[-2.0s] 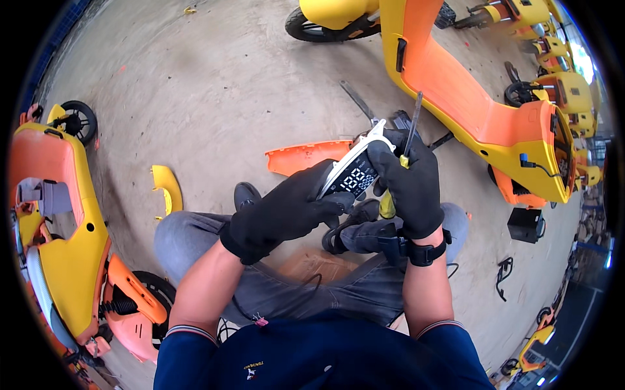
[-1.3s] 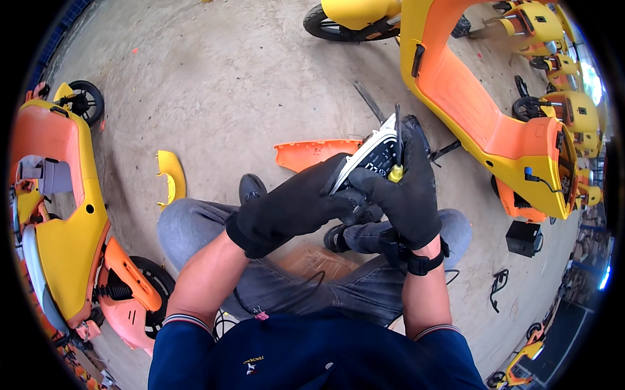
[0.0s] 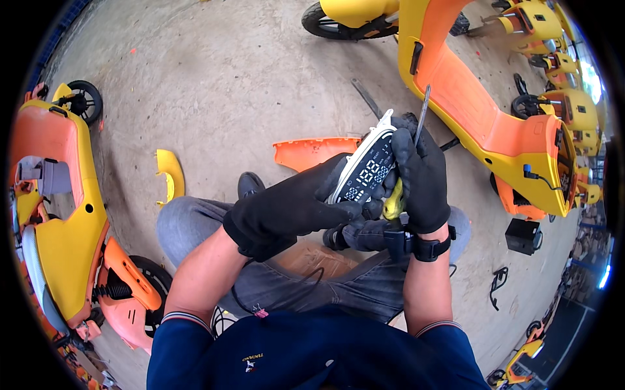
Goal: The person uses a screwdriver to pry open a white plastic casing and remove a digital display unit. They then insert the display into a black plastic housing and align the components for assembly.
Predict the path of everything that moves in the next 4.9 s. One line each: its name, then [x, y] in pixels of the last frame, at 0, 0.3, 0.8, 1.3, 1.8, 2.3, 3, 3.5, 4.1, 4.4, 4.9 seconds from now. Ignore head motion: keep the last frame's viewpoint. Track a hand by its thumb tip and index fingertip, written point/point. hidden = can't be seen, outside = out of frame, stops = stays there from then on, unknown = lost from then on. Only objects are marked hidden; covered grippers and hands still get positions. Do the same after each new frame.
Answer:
digital display unit in white casing: [367, 167] [367, 166] [365, 167] [362, 166] [347, 155] [356, 157] [314, 112] [307, 114] [306, 111] [312, 113] [314, 117]
yellow-handled screwdriver: [406, 168] [404, 160] [408, 163] [405, 154] [385, 147] [400, 149] [379, 168] [336, 190] [328, 219] [328, 213] [396, 142]
black oval plastic housing: hidden hidden hidden hidden [306, 199] [306, 199] [306, 199] [306, 199] [302, 200] [299, 201] [338, 148]
left hand: [356, 217]/[376, 164] [357, 217]/[375, 168] [362, 208]/[368, 168] [353, 155]/[379, 154] [344, 150]/[357, 143] [357, 183]/[361, 151] [272, 92]/[326, 101] [261, 93]/[318, 98] [266, 87]/[322, 95] [265, 93]/[322, 98] [273, 93]/[331, 106]
right hand: [397, 133]/[381, 130] [377, 152]/[382, 124] [393, 132]/[386, 135] [406, 122]/[388, 128] [348, 153]/[363, 108] [402, 114]/[379, 120] [376, 141]/[371, 144] [322, 187]/[327, 193] [318, 192]/[322, 196] [314, 193]/[316, 193] [381, 123]/[370, 123]

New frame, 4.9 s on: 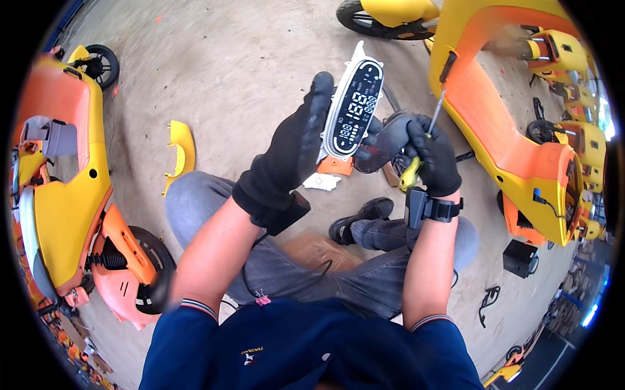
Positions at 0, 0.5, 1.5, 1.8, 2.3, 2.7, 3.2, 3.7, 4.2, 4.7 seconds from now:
digital display unit in white casing: [353, 107] [357, 112] [359, 115] [359, 113] [341, 91] [317, 81] [333, 93] [353, 110] [363, 120] [368, 111]
yellow-handled screwdriver: [423, 146] [442, 159] [447, 160] [449, 160] [419, 165] [388, 172] [408, 159] [428, 159] [421, 153] [419, 151]
black oval plastic housing: [387, 142] [411, 150] [417, 142] [432, 117] [406, 94] [377, 110] [370, 145] [395, 152] [388, 134] [377, 135]
left hand: [317, 76]/[369, 100] [320, 81]/[372, 103] [329, 97]/[371, 97] [320, 87]/[372, 101] [362, 113]/[358, 83] [335, 101]/[337, 76] [347, 115]/[349, 96] [350, 110]/[368, 105] [340, 96]/[378, 125] [342, 94]/[380, 123]
right hand: [412, 125]/[400, 123] [439, 128]/[425, 118] [458, 124]/[446, 102] [464, 127]/[456, 106] [436, 134]/[425, 118] [395, 142]/[381, 125] [392, 139]/[383, 128] [414, 139]/[407, 138] [416, 119]/[403, 119] [404, 123]/[397, 123]

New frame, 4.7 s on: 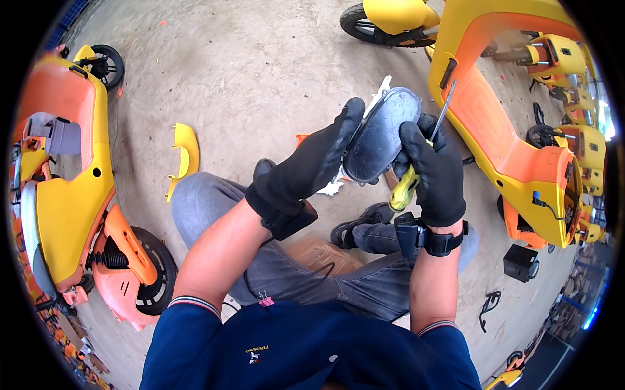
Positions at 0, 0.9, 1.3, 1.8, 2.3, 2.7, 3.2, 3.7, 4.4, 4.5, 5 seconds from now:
digital display unit in white casing: [371, 115] [378, 118] [387, 119] [397, 137] [398, 139] [399, 130] [396, 128] [397, 124] [404, 138] [403, 137] [392, 136]
yellow-handled screwdriver: [420, 154] [423, 152] [431, 152] [435, 158] [437, 158] [431, 157] [426, 162] [435, 158] [435, 161] [434, 161] [424, 162]
black oval plastic housing: [382, 136] [378, 135] [381, 141] [389, 154] [389, 156] [392, 150] [385, 156] [386, 155] [394, 158] [394, 157] [383, 156]
left hand: [348, 99]/[383, 127] [387, 166]/[390, 140] [383, 174]/[391, 145] [380, 186]/[391, 157] [378, 187]/[389, 162] [385, 186]/[390, 154] [393, 176]/[396, 136] [393, 172]/[399, 152] [393, 188]/[398, 163] [394, 187]/[397, 165] [388, 179]/[394, 158]
right hand: [406, 127]/[399, 127] [398, 135]/[404, 114] [412, 127]/[417, 110] [413, 146]/[409, 130] [412, 150]/[410, 134] [403, 149]/[402, 137] [394, 156]/[395, 142] [407, 144]/[404, 131] [411, 145]/[404, 139] [410, 143]/[402, 142] [404, 140]/[398, 140]

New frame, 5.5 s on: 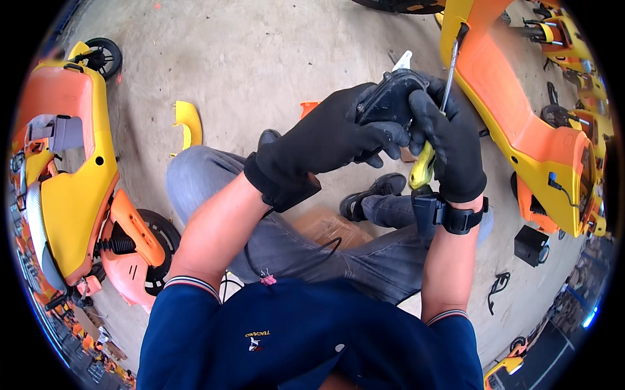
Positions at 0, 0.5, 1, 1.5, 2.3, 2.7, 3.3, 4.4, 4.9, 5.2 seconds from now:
digital display unit in white casing: [395, 78] [395, 89] hidden hidden [264, 16] [262, 21] [279, 22] [365, 60] [375, 78] [381, 86]
yellow-handled screwdriver: [438, 122] [427, 128] [417, 125] [371, 168] [376, 141] [371, 137] hidden [443, 87] [450, 99] [453, 103]
black oval plastic housing: [390, 105] [387, 112] [341, 65] [319, 56] [287, 51] [287, 55] [302, 58] [367, 89] [374, 99] [376, 105]
small metal screw: hidden hidden hidden hidden hidden hidden hidden [403, 70] [408, 75] [411, 84]
left hand: [397, 136]/[404, 112] [391, 141]/[398, 122] [357, 67]/[366, 74] [336, 58]/[346, 62] [306, 50]/[309, 44] [304, 53]/[305, 51] [319, 63]/[319, 58] [380, 116]/[380, 77] [383, 127]/[386, 82] [383, 131]/[384, 87]
right hand: [408, 98]/[405, 86] [399, 111]/[397, 102] [414, 97]/[407, 95] [357, 143]/[358, 147] [348, 133]/[346, 126] [345, 127]/[342, 121] [343, 132]/[342, 132] [415, 77]/[408, 73] [418, 89]/[419, 86] [420, 95]/[422, 92]

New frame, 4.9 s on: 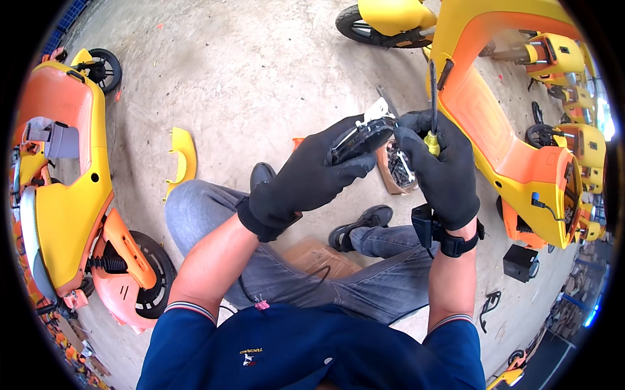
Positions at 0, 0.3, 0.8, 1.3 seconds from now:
digital display unit in white casing: [365, 123] [370, 130] [368, 133] [369, 136]
yellow-handled screwdriver: [432, 141] [434, 146] [429, 152] [436, 153]
right hand: [402, 134]/[404, 130] [404, 139]/[407, 136] [404, 143]/[410, 134] [407, 146]/[405, 143]

